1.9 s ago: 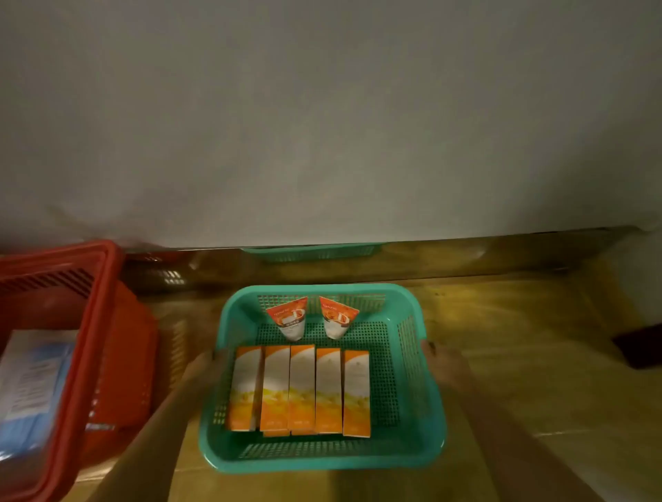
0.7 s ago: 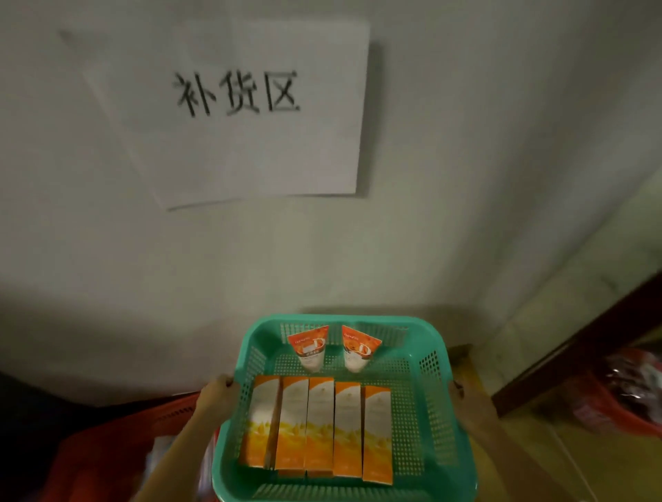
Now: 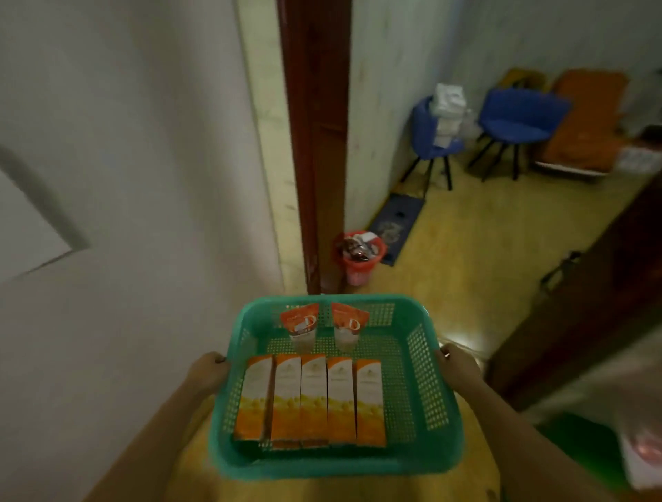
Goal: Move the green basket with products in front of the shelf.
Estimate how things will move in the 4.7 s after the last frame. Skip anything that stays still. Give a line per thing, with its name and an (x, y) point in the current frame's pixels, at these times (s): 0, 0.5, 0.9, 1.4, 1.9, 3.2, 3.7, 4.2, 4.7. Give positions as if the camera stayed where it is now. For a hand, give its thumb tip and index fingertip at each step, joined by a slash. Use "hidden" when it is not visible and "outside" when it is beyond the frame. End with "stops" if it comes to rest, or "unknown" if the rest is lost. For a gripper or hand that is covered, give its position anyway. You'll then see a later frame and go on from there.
green plastic basket: (336, 387) outside hidden hidden hidden hidden hidden hidden outside
left hand: (231, 363)/(231, 376) (445, 422)/(442, 435) outside outside outside unknown
right hand: (435, 348)/(436, 358) outside outside unknown

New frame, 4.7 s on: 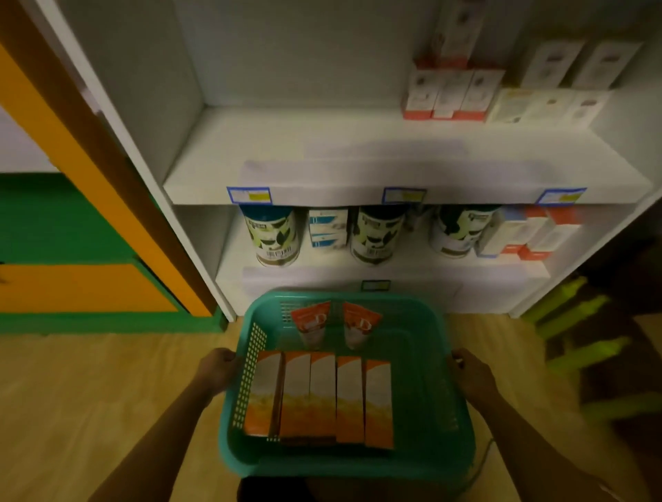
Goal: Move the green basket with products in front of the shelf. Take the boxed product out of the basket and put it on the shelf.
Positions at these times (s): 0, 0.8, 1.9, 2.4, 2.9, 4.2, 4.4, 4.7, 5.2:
green plastic basket: (346, 387) (335, 370) stops
orange and white box: (263, 393) (263, 393) (278, 405) (264, 320) outside outside outside outside outside
orange and white box: (296, 394) (296, 394) (298, 405) (312, 316) outside outside outside outside outside
left hand: (240, 358)/(240, 371) (261, 365)/(256, 350) (285, 387)/(286, 364) (273, 306)/(270, 286) outside outside outside outside outside/(222, 12)
right hand: (448, 354)/(447, 355) (420, 357)/(421, 342) (298, 388)/(302, 364) (313, 299)/(309, 277) outside outside outside outside (339, 19)/(326, 14)

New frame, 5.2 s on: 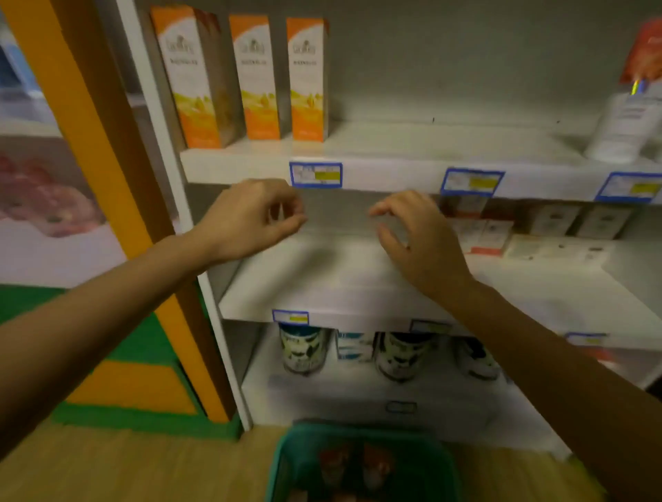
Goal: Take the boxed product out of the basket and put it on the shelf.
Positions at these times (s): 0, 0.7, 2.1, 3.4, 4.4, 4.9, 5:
orange and white box: outside outside outside (303, 75) (326, 83) stops
orange and white box: outside outside outside (389, 74) (389, 84) stops
left hand: (307, 212)/(300, 213) (305, 488)/(304, 473) (302, 501)/(300, 485) (305, 43)/(303, 16) (331, 33)/outside (341, 196)/(337, 184) (341, 241)/(338, 230)
right hand: (382, 221)/(373, 214) (338, 497)/(342, 475) (343, 501)/(352, 481) (386, 33)/(396, 0) (386, 44)/outside (404, 217)/(405, 207) (400, 259)/(401, 248)

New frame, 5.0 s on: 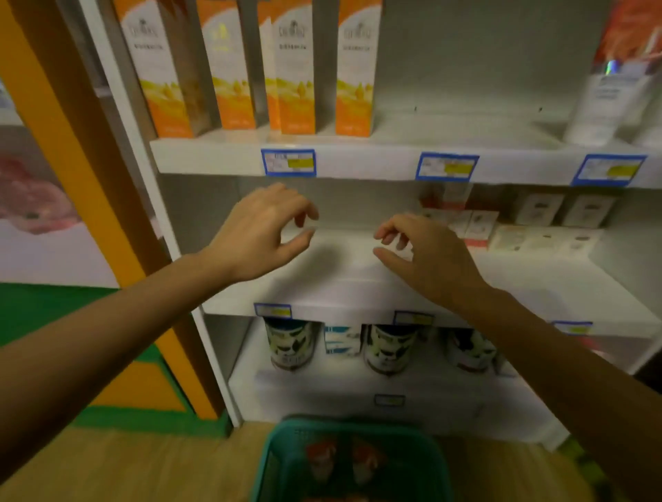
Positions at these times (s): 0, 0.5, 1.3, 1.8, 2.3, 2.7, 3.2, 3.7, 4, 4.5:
orange and white box: outside outside outside outside (305, 440) (301, 262) (329, 60) (324, 65) (324, 68) (324, 75)
orange and white box: outside outside outside outside (360, 439) (387, 270) (421, 67) (423, 68) (408, 75) (409, 76)
left hand: (313, 228)/(312, 219) (317, 422)/(315, 410) outside/(308, 492) outside (307, 416)/(316, 395) (305, 238)/(315, 216) (334, 17)/outside (327, 20)/outside (327, 17)/outside (336, 8)/outside
right hand: (375, 247)/(376, 236) (358, 451)/(364, 445) outside outside (359, 420)/(361, 394) (390, 252)/(393, 222) (435, 24)/outside (432, 26)/outside (418, 21)/outside (447, 26)/(449, 3)

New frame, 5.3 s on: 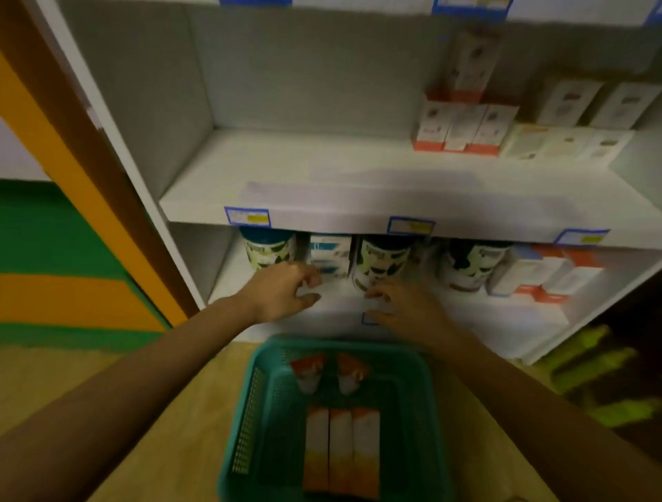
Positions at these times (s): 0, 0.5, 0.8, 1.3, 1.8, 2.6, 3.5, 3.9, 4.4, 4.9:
orange and white box: (317, 449) (317, 449) (317, 449) (316, 453) (317, 462) (309, 238) outside outside outside outside
orange and white box: (366, 452) (366, 452) (366, 452) (362, 460) (368, 462) (401, 239) outside outside outside outside
left hand: (318, 293)/(315, 282) (314, 392)/(312, 382) (311, 409)/(306, 396) (322, 435)/(316, 402) (321, 439)/(320, 417) (311, 217)/(302, 181) outside outside outside (352, 130)/(342, 123)
right hand: (365, 309)/(365, 293) (354, 444)/(368, 402) (348, 450)/(366, 402) (352, 444)/(364, 415) (360, 443)/(372, 417) (385, 214)/(397, 175) outside outside outside (421, 147)/(418, 132)

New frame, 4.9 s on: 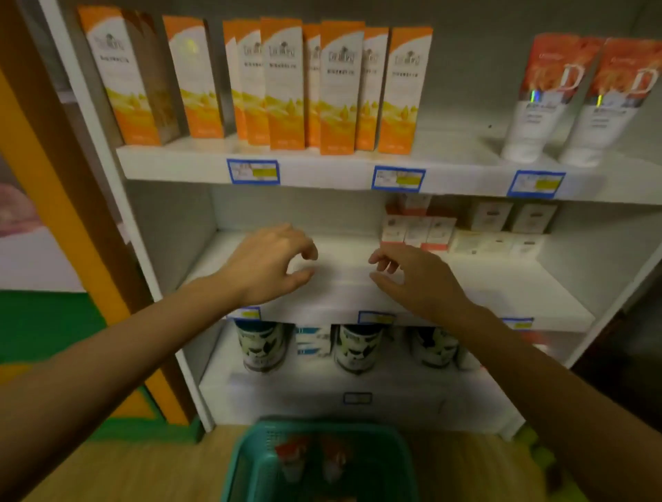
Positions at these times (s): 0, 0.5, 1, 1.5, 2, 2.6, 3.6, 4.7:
orange and white box: outside outside outside outside outside (308, 453) outside (213, 69)
orange and white box: hidden outside outside outside outside (356, 465) (444, 76) (386, 85)
left hand: (319, 267)/(314, 256) (303, 414)/(302, 398) outside/(301, 490) outside/(313, 499) outside (315, 439)/(310, 416) outside (206, 29)/(215, 11)
right hand: (371, 271)/(369, 259) (354, 418)/(353, 405) outside/(349, 485) outside outside (355, 446)/(354, 415) (451, 42)/(446, 16) (390, 55)/(393, 6)

